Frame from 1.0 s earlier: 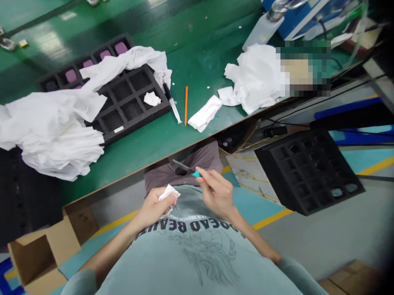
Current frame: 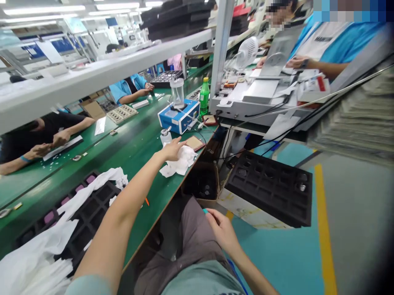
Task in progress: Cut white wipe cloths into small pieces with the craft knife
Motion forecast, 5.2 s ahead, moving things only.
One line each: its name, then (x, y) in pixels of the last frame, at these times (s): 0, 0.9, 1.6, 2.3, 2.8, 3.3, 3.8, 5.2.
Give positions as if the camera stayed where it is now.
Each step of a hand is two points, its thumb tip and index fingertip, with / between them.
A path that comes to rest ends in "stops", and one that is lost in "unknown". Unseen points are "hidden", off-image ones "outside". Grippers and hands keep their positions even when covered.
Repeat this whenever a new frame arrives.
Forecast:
teal craft knife: (206, 211) (210, 213) (157, 196) (155, 200) stops
large white wipe cloth: (98, 183) (98, 183) (98, 183) (83, 205) (58, 227) (70, 265) (88, 235) (48, 260)
left hand: (176, 156)/(185, 143) (172, 162)/(179, 149) outside outside outside/(8, 264) (42, 242)/(31, 263) (17, 254)/(24, 252) unknown
right hand: (206, 212)/(201, 211) (210, 214)/(205, 212) (161, 199)/(162, 193) (73, 198)/(74, 199) outside/(39, 225) (71, 271)/(59, 236) (93, 196)/(101, 198) (88, 174)/(102, 169)

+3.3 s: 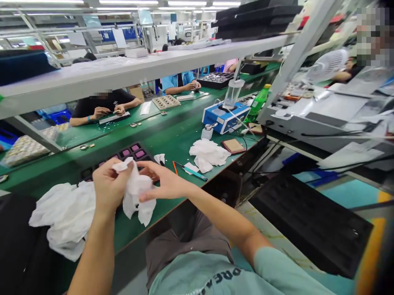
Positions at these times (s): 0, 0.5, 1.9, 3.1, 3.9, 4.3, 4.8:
large white wipe cloth: (137, 190) (148, 177) (120, 182) (155, 206) (158, 203) (155, 202) (161, 202)
left hand: (133, 164)/(123, 175) (115, 165)/(116, 167) unknown
right hand: (142, 193)/(136, 166) (166, 146)/(165, 152) (187, 122)/(188, 125) (192, 194)/(188, 198) (187, 170)/(188, 171) (194, 160)/(195, 160) (192, 172)/(192, 175)

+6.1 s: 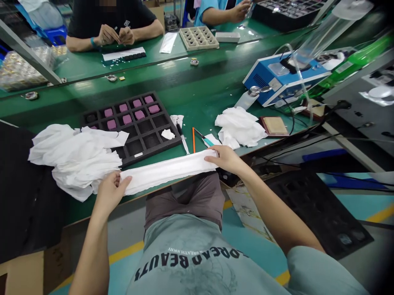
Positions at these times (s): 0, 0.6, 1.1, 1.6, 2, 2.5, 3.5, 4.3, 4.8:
teal craft knife: (208, 142) (208, 142) (208, 142) (208, 142) (208, 142) (208, 142) (215, 138) (233, 169) (196, 181)
large white wipe cloth: (168, 170) (166, 171) (166, 170) (174, 174) (167, 174) (151, 180) (159, 174) stops
left hand: (131, 177)/(126, 180) (116, 184)/(112, 179) (111, 187)/(108, 187) (152, 181)/(148, 168) (193, 186)/(190, 166) (149, 180)/(148, 169) (165, 168)/(161, 164) (176, 162)/(169, 155) (168, 166)/(163, 160)
right hand: (206, 159)/(207, 155) (220, 158)/(220, 157) (221, 155)/(220, 158) (206, 162)/(205, 156) (210, 154)/(210, 146) (163, 170)/(161, 162) (220, 144)/(216, 138) (229, 173)/(223, 176) (192, 189)/(189, 189)

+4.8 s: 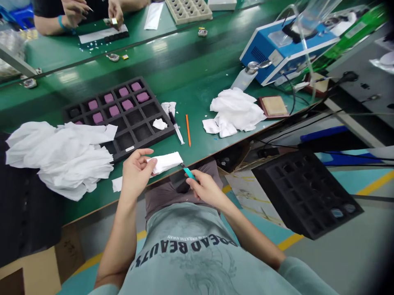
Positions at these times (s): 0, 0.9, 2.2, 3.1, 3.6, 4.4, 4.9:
teal craft knife: (189, 173) (189, 163) (206, 199) (205, 204) (200, 198) (208, 130) (213, 128)
large white wipe cloth: (151, 169) (153, 163) (182, 206) (181, 209) (182, 204) (172, 171) (168, 156)
left hand: (158, 160)/(153, 154) (171, 149)/(166, 136) (193, 203)/(179, 216) (192, 211)/(178, 220) (192, 211)/(178, 220) (170, 187)/(169, 181) (149, 167)/(146, 174)
right hand: (186, 180)/(184, 180) (189, 171)/(185, 170) (203, 203)/(194, 200) (201, 206)/(194, 202) (204, 203)/(197, 200) (197, 134)/(198, 140) (207, 133)/(211, 141)

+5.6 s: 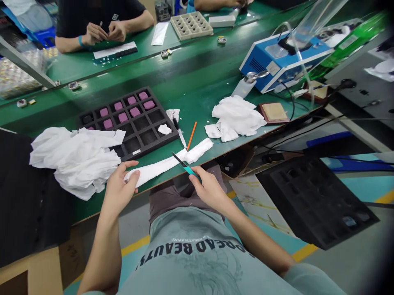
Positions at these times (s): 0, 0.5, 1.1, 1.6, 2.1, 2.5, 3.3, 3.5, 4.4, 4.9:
teal craft knife: (188, 169) (177, 179) (173, 156) (186, 175) (193, 187) (198, 203) (196, 204) (200, 206) (195, 116) (197, 122)
large white wipe cloth: (155, 169) (156, 167) (152, 156) (166, 177) (178, 188) (180, 206) (181, 208) (180, 211) (157, 175) (159, 170)
left hand: (141, 171)/(138, 164) (142, 171)/(138, 160) (153, 166)/(149, 157) (175, 179)/(173, 184) (181, 189)/(178, 200) (186, 208)/(173, 219) (190, 214)/(176, 225) (190, 216)/(176, 226) (154, 165)/(160, 153) (151, 164)/(159, 149)
right hand: (192, 177)/(188, 175) (179, 184)/(174, 182) (183, 160)/(176, 155) (191, 179)/(187, 178) (195, 191)/(192, 190) (200, 207)/(195, 206) (200, 209)/(194, 208) (199, 209)/(194, 207) (191, 130)/(191, 126) (167, 163)/(169, 162)

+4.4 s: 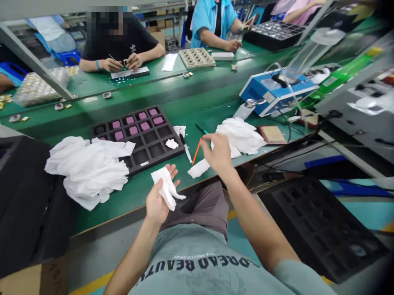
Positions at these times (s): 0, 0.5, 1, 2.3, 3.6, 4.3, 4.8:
large white wipe cloth: (166, 186) (168, 181) (154, 190) (140, 199) (113, 199) (176, 173) (155, 193)
wide white wipe strip: hidden hidden (159, 173) hidden (157, 178) (146, 187) (146, 187)
thin white wipe piece: hidden hidden hidden hidden hidden (195, 169) (190, 153)
left hand: (164, 176)/(170, 165) (162, 175)/(168, 161) (149, 182)/(155, 168) (143, 184)/(141, 187) (131, 195)/(119, 200) (189, 174)/(185, 165) (160, 179)/(156, 180)
right hand: (199, 145)/(199, 142) (177, 175)/(178, 175) (175, 158)/(174, 162) unknown

